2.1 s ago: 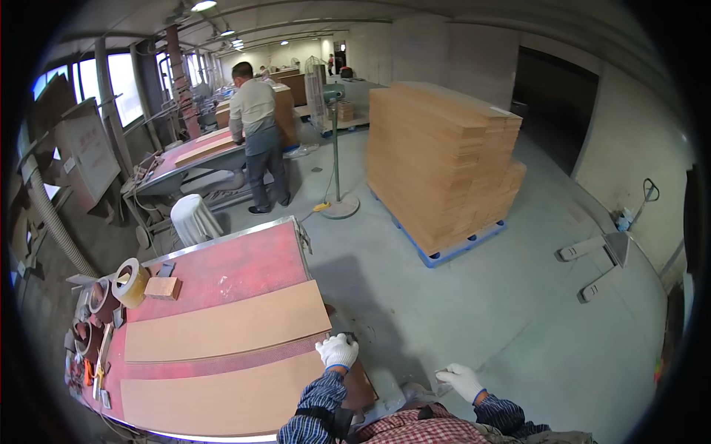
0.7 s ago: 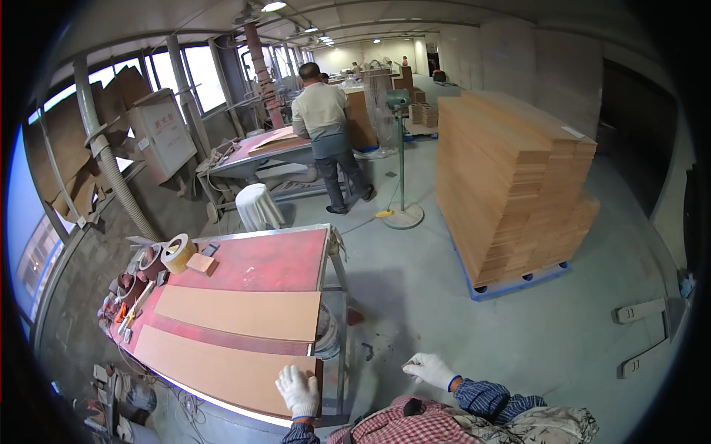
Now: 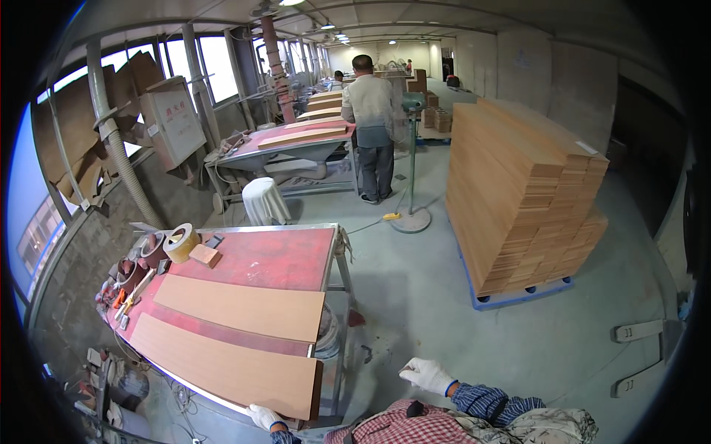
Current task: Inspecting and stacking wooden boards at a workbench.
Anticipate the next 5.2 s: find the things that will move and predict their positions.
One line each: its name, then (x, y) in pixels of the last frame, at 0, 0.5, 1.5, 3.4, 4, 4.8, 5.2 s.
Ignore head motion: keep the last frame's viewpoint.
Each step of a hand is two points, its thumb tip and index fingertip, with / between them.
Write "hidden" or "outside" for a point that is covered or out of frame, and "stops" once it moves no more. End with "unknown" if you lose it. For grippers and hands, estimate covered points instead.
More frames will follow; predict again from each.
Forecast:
small piece of sandpaper: (404, 369) (408, 369) hidden (314, 363) (258, 350) (236, 338) (248, 345)
left hand: (249, 403)/(249, 403) (247, 400)/(244, 403) (267, 402)/(256, 399) (269, 404)/(258, 413) (278, 402)/(263, 412) (238, 409)/(226, 411) (165, 353)/(159, 363)
right hand: (403, 373)/(407, 375) (407, 373)/(410, 374) (409, 377)/(412, 376) (315, 365)/(320, 359) (258, 351)/(262, 346) (237, 342)/(241, 337) (249, 347)/(253, 343)

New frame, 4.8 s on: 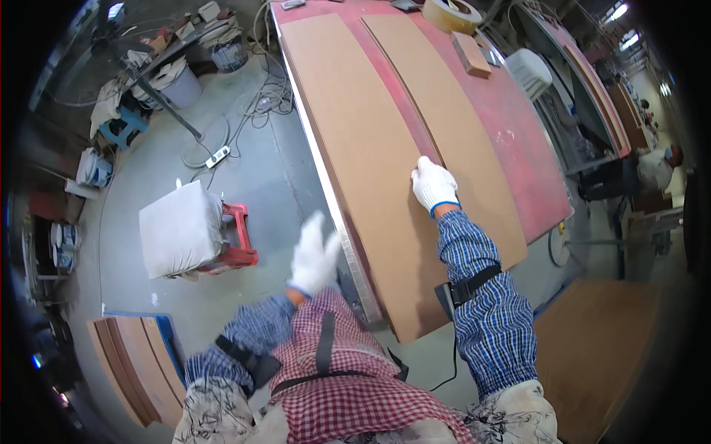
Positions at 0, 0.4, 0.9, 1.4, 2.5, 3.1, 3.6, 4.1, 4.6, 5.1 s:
small piece of sandpaper: (418, 165) (421, 186) (406, 155) (373, 79) (345, 26) (396, 127) (435, 251) (436, 279) (436, 303) (433, 299)
left hand: (339, 233)/(317, 212) (313, 84)/(289, 83) (319, 89)/(293, 86) (324, 95)/(298, 88) (334, 101)/(303, 93) (324, 93)/(298, 88) (329, 159)/(312, 149) (323, 153)/(317, 151) (322, 153)/(314, 149) (326, 161)/(314, 158)
right hand: (415, 171)/(423, 171) (419, 189)/(428, 192) (405, 160)/(412, 164) (373, 81)/(380, 83) (344, 26)/(352, 28) (397, 130)/(406, 133) (433, 256)/(439, 260) (440, 315)/(443, 317) (434, 307)/(438, 307) (431, 303)/(435, 304)

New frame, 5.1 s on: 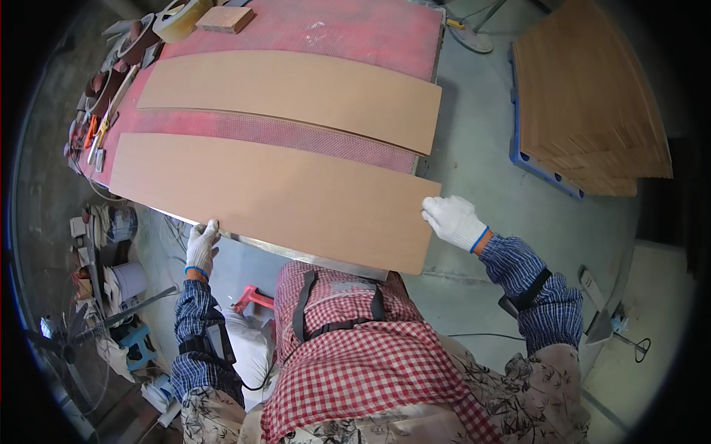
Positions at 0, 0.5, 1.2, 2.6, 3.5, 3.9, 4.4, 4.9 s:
small piece of sandpaper: (424, 209) (359, 191) (234, 163) (147, 148) (169, 159) (183, 156) (202, 153) (202, 155)
left hand: (214, 220)/(212, 224) (232, 226)/(227, 224) (262, 244)/(249, 235) (316, 286)/(299, 278) (140, 205)/(146, 210) (135, 194)/(143, 197) stops
right hand: (426, 214)/(432, 211) (362, 197)/(370, 194) (235, 168)/(244, 162) (146, 151)/(152, 141) (167, 163)/(173, 157) unknown

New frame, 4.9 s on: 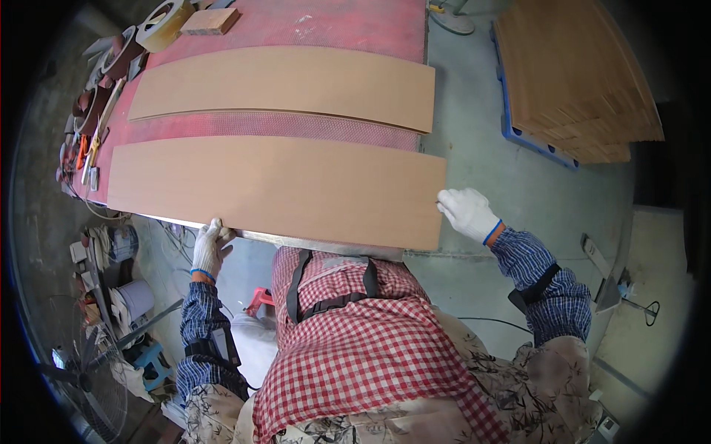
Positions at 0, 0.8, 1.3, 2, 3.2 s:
small piece of sandpaper: (439, 201) (331, 184) (239, 170) (146, 161) hidden
left hand: (217, 219)/(222, 221) (243, 219)/(247, 223) (270, 224)/(269, 223) (291, 228)/(288, 236) (285, 204)/(281, 211)
right hand: (442, 207)/(447, 204) (335, 189)/(343, 184) (242, 173)/(250, 168) (146, 163)/(151, 156) (300, 161)/(301, 157)

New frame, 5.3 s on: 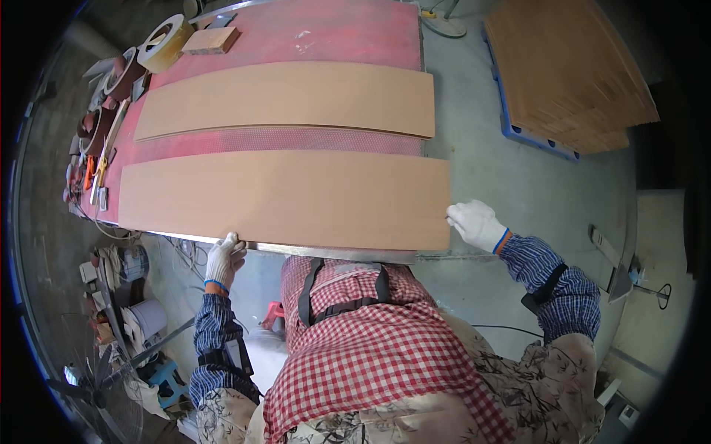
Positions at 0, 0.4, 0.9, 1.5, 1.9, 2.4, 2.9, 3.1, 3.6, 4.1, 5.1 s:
small piece of sandpaper: (449, 215) (430, 213) (360, 202) (455, 214) (430, 212) (363, 207) (279, 199) (251, 197) (185, 194) (130, 193) (398, 219)
left hand: (233, 233)/(236, 238) (237, 233)/(239, 238) (243, 231)/(247, 238) (239, 230)/(242, 236) (239, 230)/(241, 237) (247, 229)/(250, 235) (270, 230)/(270, 232) (277, 232)/(280, 233) (290, 243)/(291, 256) (288, 245)/(295, 259) (300, 245)/(302, 250)
right hand: (451, 221)/(456, 218) (433, 218)/(437, 215) (369, 209)/(373, 204) (459, 219)/(461, 213) (433, 218)/(438, 214) (367, 212)/(373, 209) (282, 204)/(288, 198) (254, 201)/(261, 195) (186, 199)/(191, 191) (129, 196)/(134, 187) (402, 223)/(410, 217)

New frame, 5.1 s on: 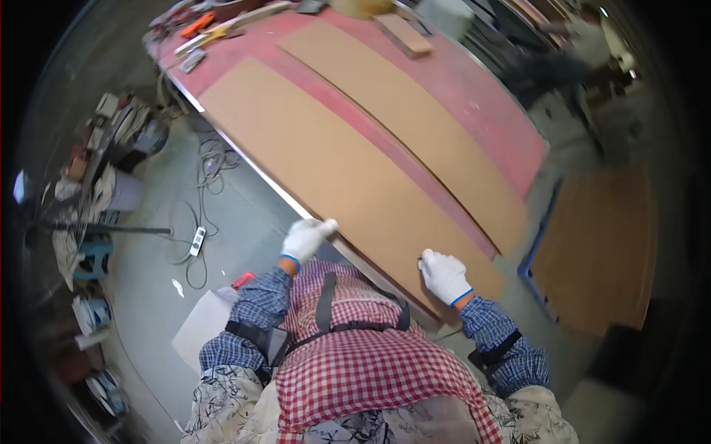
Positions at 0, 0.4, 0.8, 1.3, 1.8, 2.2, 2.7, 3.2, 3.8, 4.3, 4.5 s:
small piece of sandpaper: (420, 260) (471, 320) (459, 314) (457, 311) (417, 280) (388, 254) (311, 182) (243, 119) (260, 135) (402, 234) (450, 270)
left hand: (339, 230)/(330, 235) (310, 210)/(310, 220) (310, 209)/(308, 219) (313, 211)/(311, 221) (324, 221)/(320, 227) (345, 237)/(333, 245) (365, 254)/(347, 256) (374, 263)/(359, 270) (377, 262)/(358, 270) (360, 264)/(356, 267) (358, 264)/(356, 276)
right hand: (422, 264)/(429, 264) (470, 321)/(473, 321) (459, 320)/(462, 316) (455, 316)/(458, 315) (418, 287)/(422, 286) (389, 259)/(394, 258) (313, 187)/(320, 186) (244, 121)/(251, 118) (264, 137)/(270, 135) (444, 272)/(451, 268) (446, 275)/(450, 273)

